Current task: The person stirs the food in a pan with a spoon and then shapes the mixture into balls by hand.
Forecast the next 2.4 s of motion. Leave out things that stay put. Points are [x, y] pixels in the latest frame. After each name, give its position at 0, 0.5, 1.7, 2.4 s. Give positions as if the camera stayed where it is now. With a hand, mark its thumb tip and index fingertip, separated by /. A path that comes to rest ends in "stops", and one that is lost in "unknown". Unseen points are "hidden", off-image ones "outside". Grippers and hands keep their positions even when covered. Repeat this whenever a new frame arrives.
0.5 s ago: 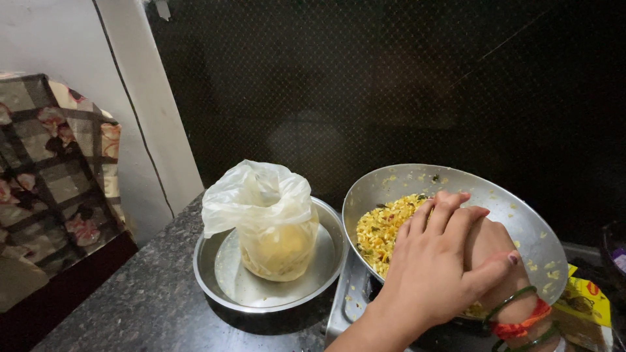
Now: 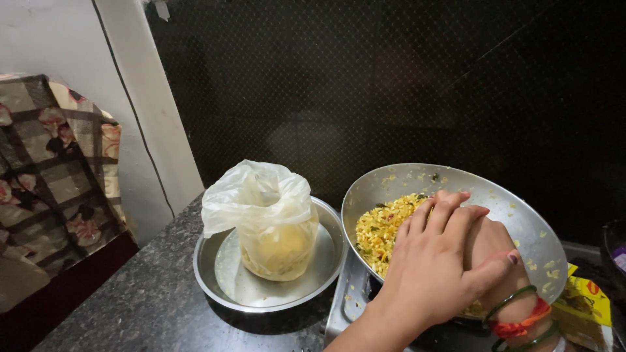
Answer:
metal spoon: hidden hidden [462, 196] [470, 219]
yellow flaked rice mixture: [391, 235] [391, 235] [391, 235] [443, 255]
left hand: [509, 262]/[479, 209] [486, 234]/[472, 201] [396, 175]/[396, 174] [394, 178]/[399, 181]
right hand: [421, 239]/[436, 202] [442, 233]/[439, 219] [503, 200]/[491, 191] [517, 234]/[496, 214]

